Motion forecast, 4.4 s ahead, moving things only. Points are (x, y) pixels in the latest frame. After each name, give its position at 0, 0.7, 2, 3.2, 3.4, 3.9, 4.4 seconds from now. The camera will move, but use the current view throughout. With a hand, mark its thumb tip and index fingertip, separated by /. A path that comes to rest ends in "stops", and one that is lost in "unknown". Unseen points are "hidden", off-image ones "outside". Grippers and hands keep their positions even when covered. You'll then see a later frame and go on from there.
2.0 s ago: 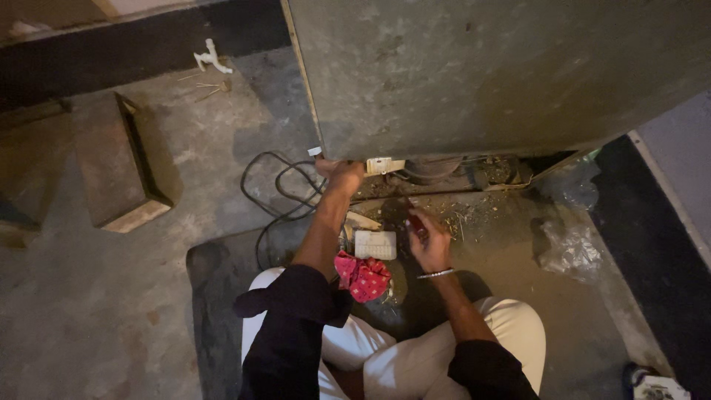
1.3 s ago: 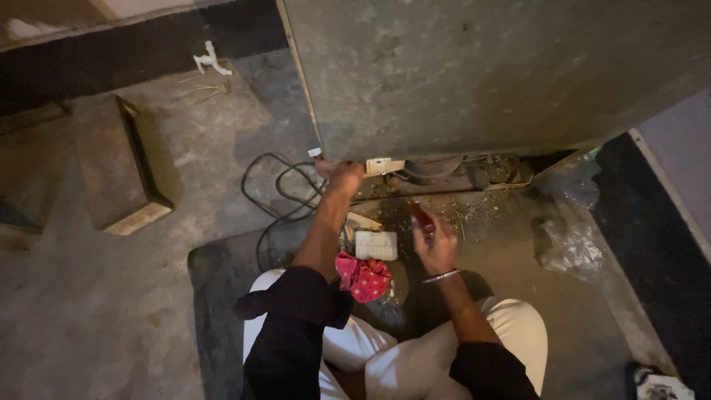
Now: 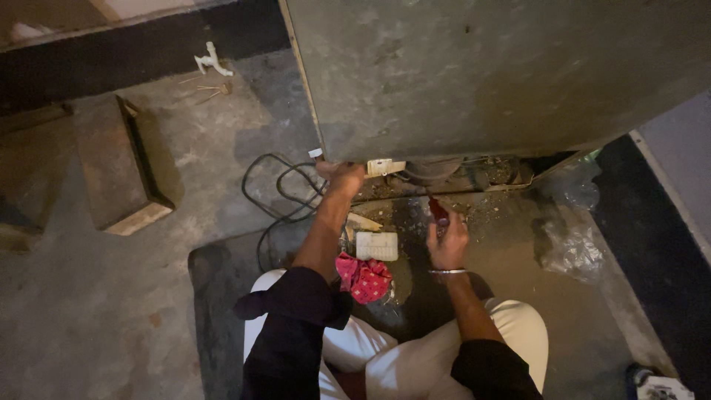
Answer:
red-handled paintbrush: (435, 208) (461, 206) (439, 207) (430, 211) (426, 210) (414, 213) (408, 217)
right hand: (433, 222)/(442, 205) (456, 216)/(473, 207) (440, 218)/(449, 204) (432, 225)/(438, 208) (429, 221)/(435, 204) (418, 223)/(424, 207) (412, 231)/(417, 213)

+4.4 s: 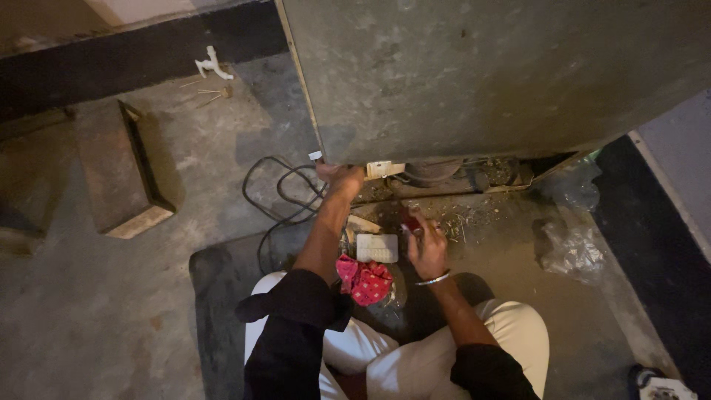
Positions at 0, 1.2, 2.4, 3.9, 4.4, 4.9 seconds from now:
red-handled paintbrush: (408, 218) (427, 202) (425, 199) (426, 192) (422, 190) (429, 191)
left hand: (355, 161)/(335, 154) (361, 166)/(348, 155) (361, 169)/(348, 160) (361, 170)/(344, 167) (361, 171)/(335, 166) (362, 171)/(329, 165)
right hand: (412, 231)/(416, 213) (432, 213)/(440, 199) (427, 206)/(432, 200) (427, 198)/(430, 192) stops

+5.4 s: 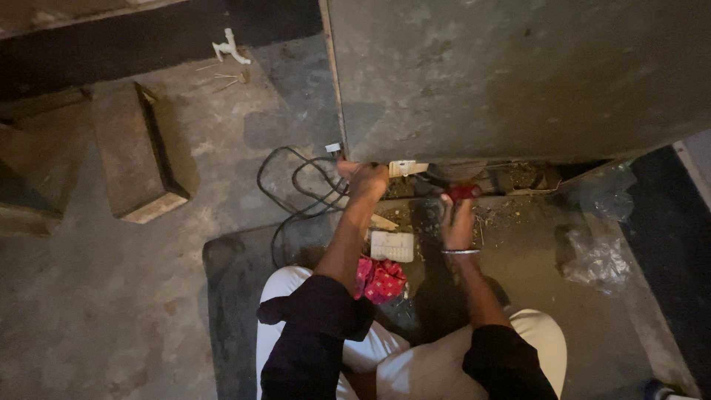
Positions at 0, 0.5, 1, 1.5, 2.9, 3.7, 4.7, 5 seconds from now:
red-handled paintbrush: (454, 191) (449, 198) (446, 199) (427, 205) (447, 219) (426, 223) (432, 215) (436, 219)
right hand: (450, 198)/(451, 200) (443, 203)/(447, 202) (445, 203)/(448, 198) (425, 209)/(423, 204) (436, 218)/(444, 210) (417, 224)/(422, 214) (424, 218)/(432, 208) (425, 221)/(435, 213)

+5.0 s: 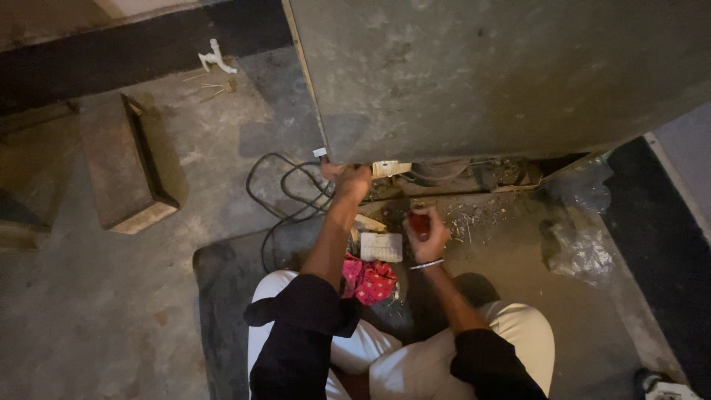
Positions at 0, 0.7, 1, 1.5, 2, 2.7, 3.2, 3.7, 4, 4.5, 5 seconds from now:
red-handled paintbrush: (418, 219) (414, 218) (429, 215) (428, 216) (420, 208) (418, 205) (412, 206) (408, 208) (403, 209) (400, 210) (397, 211)
left hand: (365, 164)/(354, 155) (363, 169)/(356, 166) (365, 170)/(358, 165) (363, 170)/(356, 163) (362, 168)/(355, 161) (363, 170)/(334, 160) (364, 169)/(345, 156) (363, 169)/(357, 165) (363, 168)/(354, 159) (364, 166)/(356, 161) (364, 167)/(347, 153)
right hand: (407, 221)/(416, 213) (404, 222)/(413, 215) (422, 214)/(429, 208) (417, 217)/(425, 212) (410, 211)/(429, 196) (412, 209)/(427, 201) (411, 211)/(420, 206) (409, 213)/(415, 208) (405, 213)/(409, 204) (401, 216)/(407, 206) (398, 218)/(404, 204)

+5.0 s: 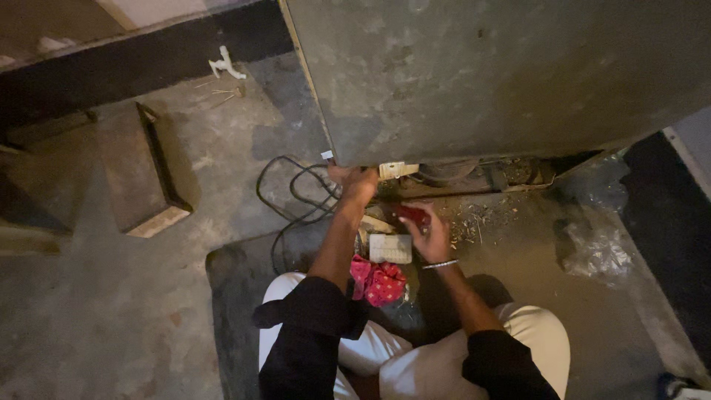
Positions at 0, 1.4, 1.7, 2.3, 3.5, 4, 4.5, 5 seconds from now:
red-handled paintbrush: (403, 212) (408, 203) (426, 198) (424, 204) (426, 199) (431, 207) (414, 221) (412, 211)
left hand: (371, 169)/(354, 155) (369, 168)/(356, 157) (368, 171)/(363, 169) (368, 169)/(362, 166) (369, 170)/(359, 160) (367, 171)/(360, 161) (367, 168)/(341, 152) (368, 168)/(361, 162)
right hand: (404, 219)/(410, 205) (419, 224)/(424, 203) (429, 228)/(441, 198) (426, 211)/(436, 198) (436, 214)/(447, 203) (442, 209)/(451, 201) (427, 238)/(422, 228) (417, 235)/(422, 224)

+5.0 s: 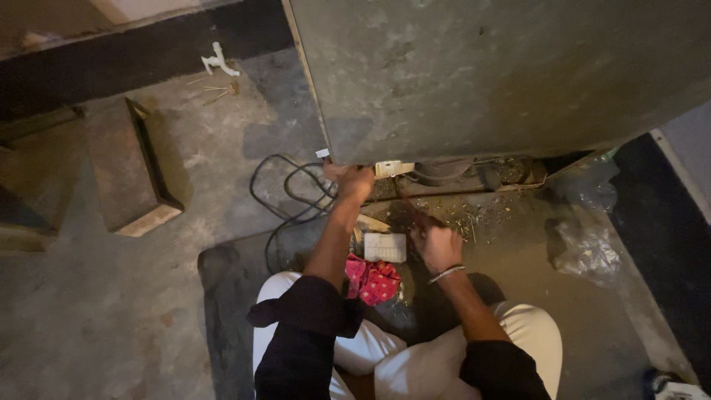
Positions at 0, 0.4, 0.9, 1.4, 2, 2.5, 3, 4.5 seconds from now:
red-handled paintbrush: (410, 209) (409, 206) (409, 205) (404, 208) (400, 203) stops
right hand: (414, 233)/(419, 222) (414, 234)/(418, 221) (415, 232)/(418, 221) (411, 223)/(412, 213) (410, 233)/(411, 215) (406, 231)/(411, 214) (408, 232)/(413, 217) (405, 230)/(415, 205)

